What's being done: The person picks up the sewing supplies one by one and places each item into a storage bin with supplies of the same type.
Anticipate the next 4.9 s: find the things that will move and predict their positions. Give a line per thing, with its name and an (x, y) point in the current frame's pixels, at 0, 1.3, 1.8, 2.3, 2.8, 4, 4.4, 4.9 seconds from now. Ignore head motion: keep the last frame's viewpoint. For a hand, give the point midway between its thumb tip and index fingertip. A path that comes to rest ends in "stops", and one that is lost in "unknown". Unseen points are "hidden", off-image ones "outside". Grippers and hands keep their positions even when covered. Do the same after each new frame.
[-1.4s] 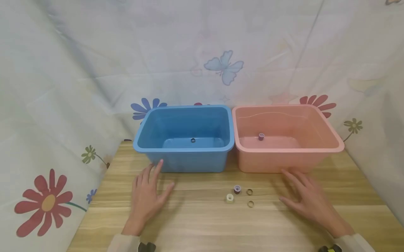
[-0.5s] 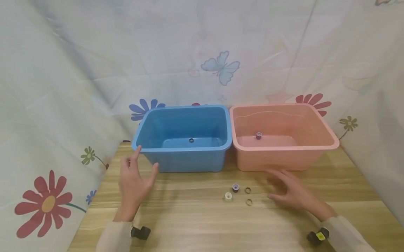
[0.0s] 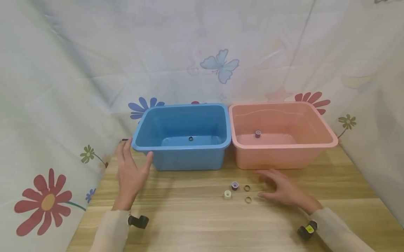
metal thimble ring: (247, 188) (247, 188) (247, 188) (247, 188) (248, 187) (251, 184) (252, 182) (251, 180)
right hand: (251, 182) (242, 183) (242, 186) (242, 187) (243, 186) (246, 183) (246, 181) (246, 179)

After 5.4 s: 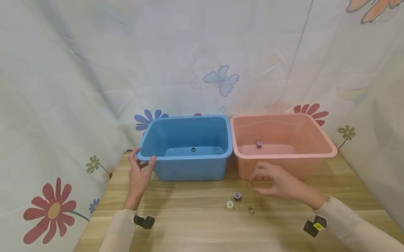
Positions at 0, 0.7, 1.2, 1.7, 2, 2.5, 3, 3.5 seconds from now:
metal thimble ring: (251, 185) (248, 172) (242, 161) (237, 151) (233, 144) (227, 131) (218, 123) (209, 118)
right hand: (247, 185) (243, 172) (237, 161) (232, 150) (229, 146) (222, 131) (214, 125) (205, 119)

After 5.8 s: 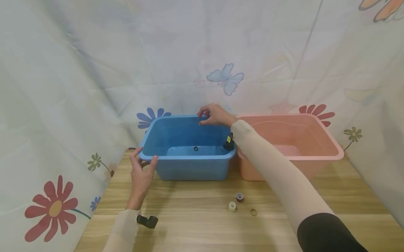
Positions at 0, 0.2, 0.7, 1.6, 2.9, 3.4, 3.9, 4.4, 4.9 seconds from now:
metal thimble ring: (202, 141) (204, 155) stops
right hand: (196, 121) (196, 120) (194, 118) (194, 118) (206, 122) (211, 124) (216, 127) (221, 131) (230, 137)

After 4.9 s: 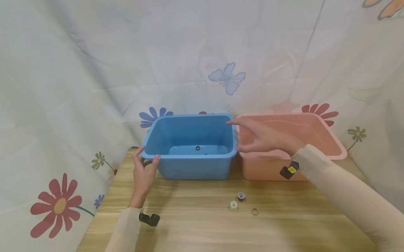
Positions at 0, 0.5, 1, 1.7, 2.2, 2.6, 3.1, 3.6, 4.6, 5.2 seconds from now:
right hand: (231, 136) (232, 140) (236, 149) (245, 158) (252, 166) (257, 173) (260, 182) (257, 188) (253, 194) (249, 199)

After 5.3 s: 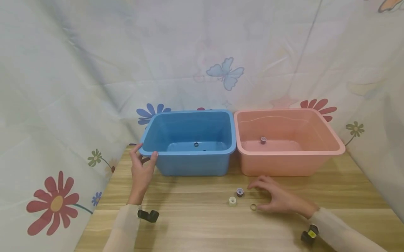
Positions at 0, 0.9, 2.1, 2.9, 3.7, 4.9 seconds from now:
metal thimble ring: (253, 206) (253, 206) (252, 204) (253, 202) (255, 199) (254, 196)

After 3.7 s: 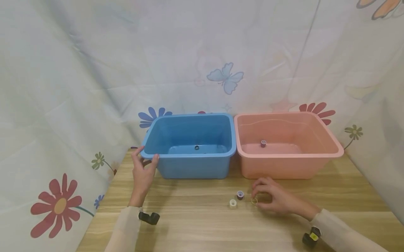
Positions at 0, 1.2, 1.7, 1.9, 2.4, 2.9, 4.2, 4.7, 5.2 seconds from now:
metal thimble ring: (254, 201) (254, 197) (253, 193) (253, 192) (253, 186) (252, 177) hidden hidden hidden
right hand: (250, 200) (249, 196) (248, 192) (249, 190) (248, 186) (247, 177) unknown

